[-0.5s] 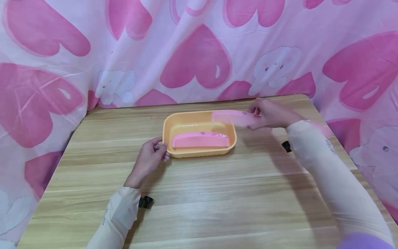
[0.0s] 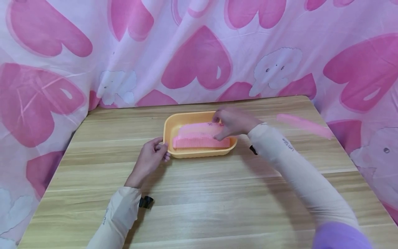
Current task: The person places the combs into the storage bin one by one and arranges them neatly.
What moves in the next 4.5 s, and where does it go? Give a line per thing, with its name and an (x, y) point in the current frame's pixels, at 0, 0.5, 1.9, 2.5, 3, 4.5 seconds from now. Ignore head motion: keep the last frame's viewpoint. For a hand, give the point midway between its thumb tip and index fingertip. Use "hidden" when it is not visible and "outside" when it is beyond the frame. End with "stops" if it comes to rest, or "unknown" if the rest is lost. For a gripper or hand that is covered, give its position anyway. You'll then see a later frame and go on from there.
pink plastic comb: (204, 130) (200, 139) (204, 140) stops
pink plastic comb: (305, 124) (305, 124) (305, 124) (307, 122) (306, 122) (262, 114)
right hand: (215, 131) (209, 140) (276, 120) (304, 125) (308, 127) (265, 120)

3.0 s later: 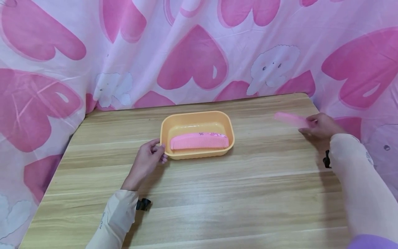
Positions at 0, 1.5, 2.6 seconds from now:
pink plastic comb: (301, 121) (249, 116) (206, 136)
orange plastic storage bin: (197, 134) (200, 134) (211, 132)
left hand: (164, 143) (167, 142) (178, 139)
right hand: (307, 125) (263, 119) (217, 135)

